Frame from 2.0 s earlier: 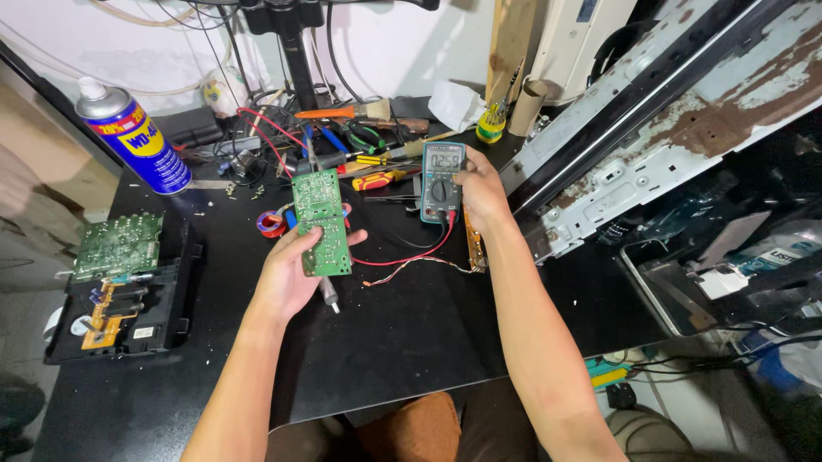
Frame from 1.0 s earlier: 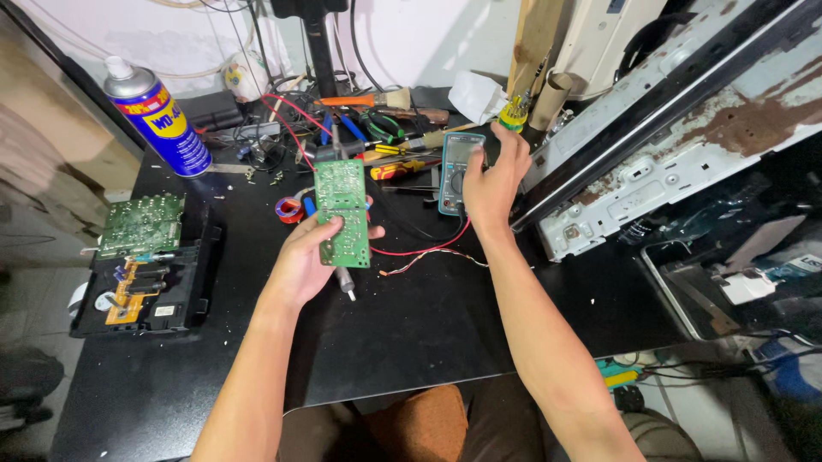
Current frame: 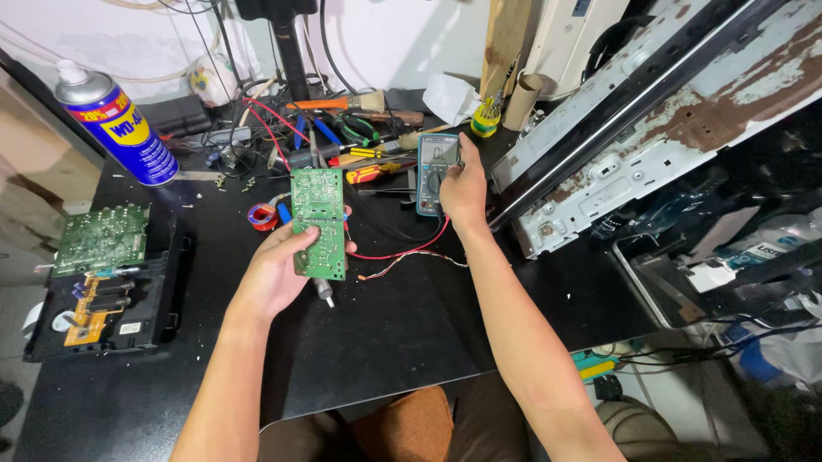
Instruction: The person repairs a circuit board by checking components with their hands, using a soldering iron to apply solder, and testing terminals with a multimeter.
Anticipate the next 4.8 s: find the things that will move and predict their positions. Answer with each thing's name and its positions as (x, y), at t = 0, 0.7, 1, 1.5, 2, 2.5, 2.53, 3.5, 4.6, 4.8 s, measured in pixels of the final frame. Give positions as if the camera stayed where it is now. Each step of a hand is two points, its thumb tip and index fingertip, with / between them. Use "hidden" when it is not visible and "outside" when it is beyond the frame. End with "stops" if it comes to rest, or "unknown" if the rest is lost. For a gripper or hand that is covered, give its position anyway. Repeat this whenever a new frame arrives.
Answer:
green and tan circuit board: (319, 223) (359, 244) (356, 245) (370, 250) (293, 206) (251, 201) (253, 203) (251, 205) (234, 191) (239, 160)
red and black test probes: hidden (374, 179) (391, 205) (401, 176) (354, 140) (317, 147) (317, 150) (298, 163) (408, 49) (404, 61)
teal digital multimeter: (437, 175) (388, 180) stops
left hand: (315, 229)/(339, 211) (349, 251)/(371, 238) (347, 255)/(370, 236) (359, 258)/(384, 243) (289, 216)/(315, 184) (269, 202)/(271, 182) (269, 203)/(272, 182) (263, 205)/(270, 193) (217, 194)/(237, 176) (254, 167)/(240, 146)
right hand: (456, 168)/(463, 134) (376, 201)/(365, 199) (375, 198)/(367, 195) (392, 159)/(385, 156) (364, 78)/(354, 100) (350, 92)/(340, 104) (351, 94)/(341, 105) (286, 135)/(293, 121) (427, 50)/(410, 19) (416, 50)/(390, 24)

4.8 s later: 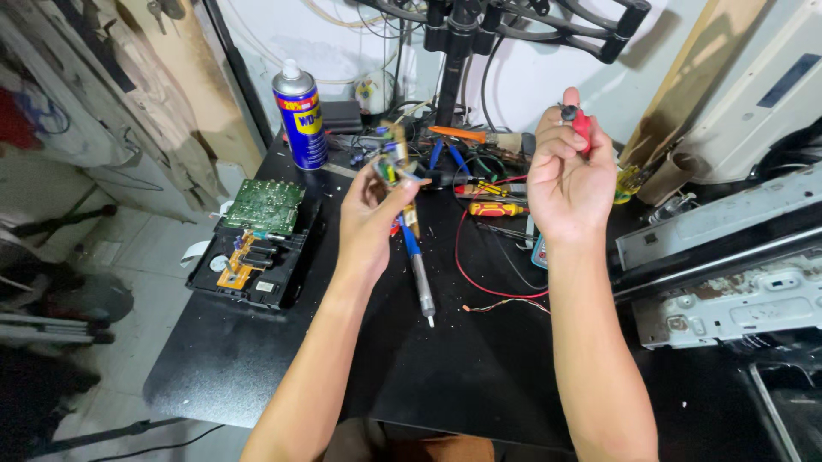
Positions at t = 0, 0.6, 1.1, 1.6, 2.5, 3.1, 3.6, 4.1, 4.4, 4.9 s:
green and tan circuit board: (396, 173) (432, 117) (421, 103) (450, 152) (437, 152) (408, 128) (387, 128) (398, 125) (403, 122) (410, 131)
red and black test probes: (577, 124) (557, 126) (570, 132) (555, 135) (544, 145) (552, 148) (520, 159) (513, 166) (543, 158) (558, 148)
left hand: (408, 183)/(397, 161) (438, 158)/(397, 91) (430, 147)/(381, 78) (430, 160)/(459, 126) (414, 146)/(459, 126) (414, 132)/(411, 110) (343, 110)/(395, 95) (350, 117)/(413, 90) (353, 108)/(418, 84) (355, 105)/(432, 93)
right hand: (593, 117)/(577, 90) (575, 117)/(561, 98) (577, 124)/(572, 107) (552, 121)/(548, 112) (527, 137)/(514, 127) (543, 137)/(532, 129) (505, 153)/(496, 140) (497, 156)/(492, 153) (527, 147)/(524, 140) (546, 139)/(542, 127)

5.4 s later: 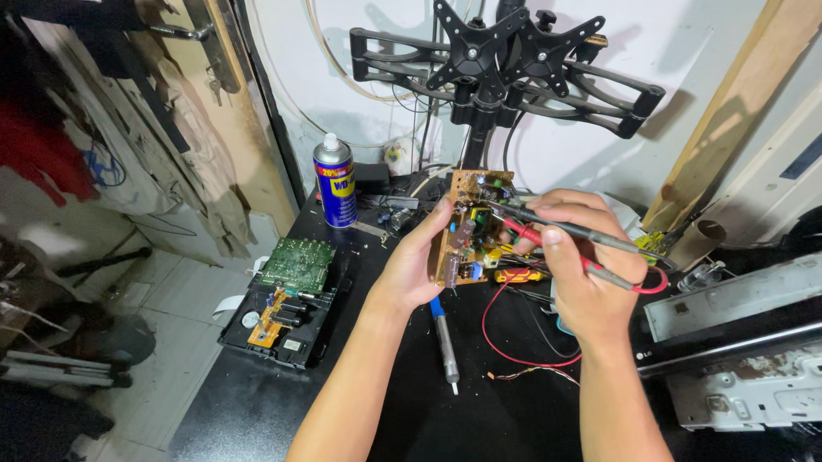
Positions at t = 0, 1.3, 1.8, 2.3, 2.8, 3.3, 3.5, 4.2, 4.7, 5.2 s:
green and tan circuit board: (473, 227) (485, 231) (484, 236) (460, 222) (446, 223) (448, 225) (445, 222) (441, 220) (466, 235) (467, 241)
red and black test probes: (561, 239) (558, 241) (557, 244) (578, 238) (580, 226) (586, 226) (585, 224) (585, 222) (568, 252) (554, 253)
left hand: (444, 200)/(486, 192) (463, 234)/(485, 192) (462, 232)/(485, 190) (436, 210)/(477, 188) (412, 204)/(475, 178) (417, 210)/(482, 174) (413, 205)/(484, 171) (404, 199)/(483, 178) (445, 216)/(484, 207) (457, 222)/(498, 211)
right hand: (549, 229)/(544, 215) (533, 226)/(537, 212) (534, 229)/(539, 217) (564, 225)/(569, 215) (562, 209)/(568, 201) (570, 207)/(575, 198) (570, 204)/(573, 196) (567, 205)/(569, 193) (546, 235)/(552, 226) (538, 237)/(542, 230)

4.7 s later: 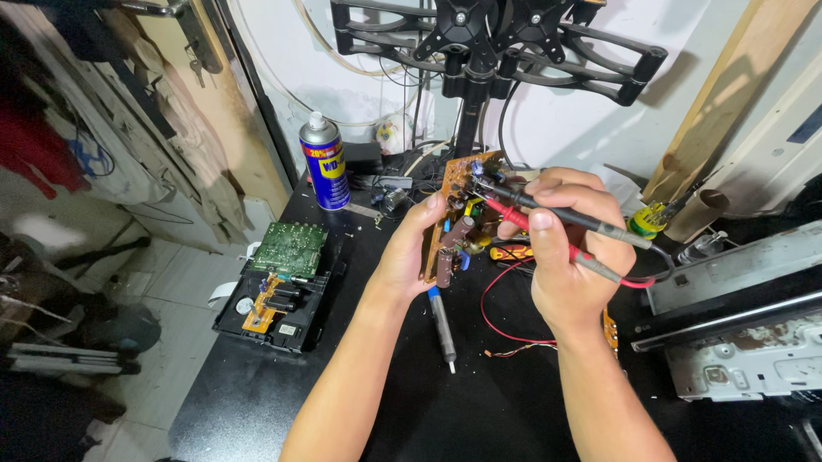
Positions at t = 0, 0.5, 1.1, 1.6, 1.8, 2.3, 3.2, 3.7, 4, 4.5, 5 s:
green and tan circuit board: (456, 216) (457, 222) (457, 224) (457, 225) (456, 226) (456, 224) (453, 225) (454, 226) (462, 226) (468, 206) (471, 197)
left hand: (433, 196)/(475, 185) (445, 202)/(489, 190) (447, 204)/(493, 188) (446, 206)/(488, 190) (444, 211)/(486, 186) (448, 217)/(487, 190) (458, 219)/(479, 186) (461, 221)/(479, 189) (457, 209)/(491, 192) (457, 228)/(482, 162) (464, 239)/(476, 155)
right hand: (537, 212)/(544, 203) (529, 215)/(532, 207) (532, 214)/(538, 208) (528, 213)/(533, 200) (529, 212)/(532, 201) (527, 216)/(532, 201) (528, 212)/(527, 199) (530, 211)/(533, 197) (535, 211)/(540, 198) (539, 210)/(542, 197) (540, 206)/(533, 192)

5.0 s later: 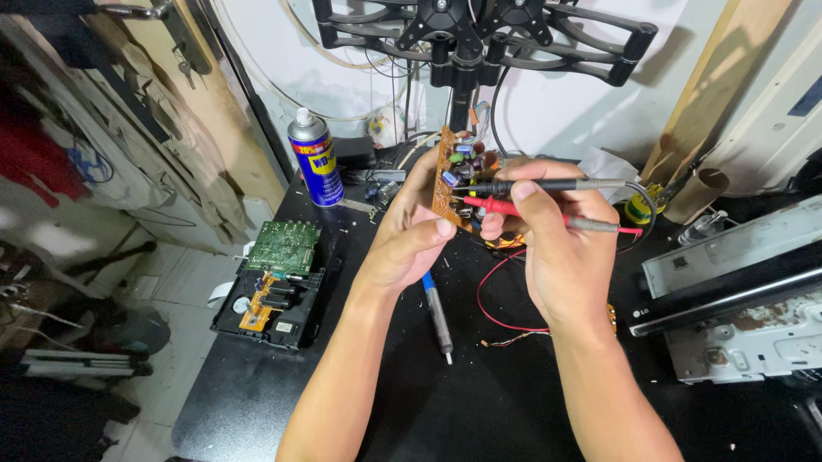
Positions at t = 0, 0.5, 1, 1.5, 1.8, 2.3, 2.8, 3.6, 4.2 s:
left hand: (448, 227)/(460, 140) (447, 231)/(463, 140) (444, 236)/(461, 144) (447, 235)/(461, 143) (437, 232)/(463, 144) (436, 231)/(457, 139) (439, 236)/(459, 140) (438, 240)/(457, 151) (444, 239)/(462, 157)

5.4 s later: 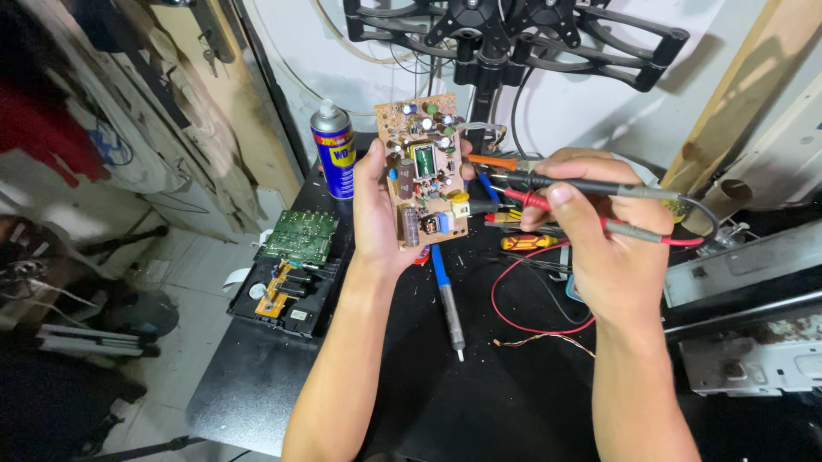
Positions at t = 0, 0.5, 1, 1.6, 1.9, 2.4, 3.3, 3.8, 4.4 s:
green and tan circuit board: (424, 169) (433, 168) (441, 168) (438, 168) (428, 167) (404, 162) (403, 161) (399, 156) (406, 159)
red and black test probes: (583, 203) (583, 191) (578, 184) (580, 184) (577, 187) (538, 211) (540, 215) (507, 252) (519, 225)
left hand: (377, 144)/(447, 133) (386, 137)/(462, 130) (402, 144)/(476, 134) (396, 139)/(471, 133) (378, 137)/(459, 130) (350, 135)/(425, 110) (344, 133)/(413, 115) (348, 135)/(425, 120) (364, 137)/(431, 126)
right hand: (557, 189)/(554, 170) (558, 165)/(554, 160) (558, 159)/(557, 148) (559, 166)/(556, 149) (555, 166)/(549, 152) (512, 200)/(501, 188) (514, 206)/(504, 197) (489, 253)/(470, 246) (528, 211)/(531, 217)

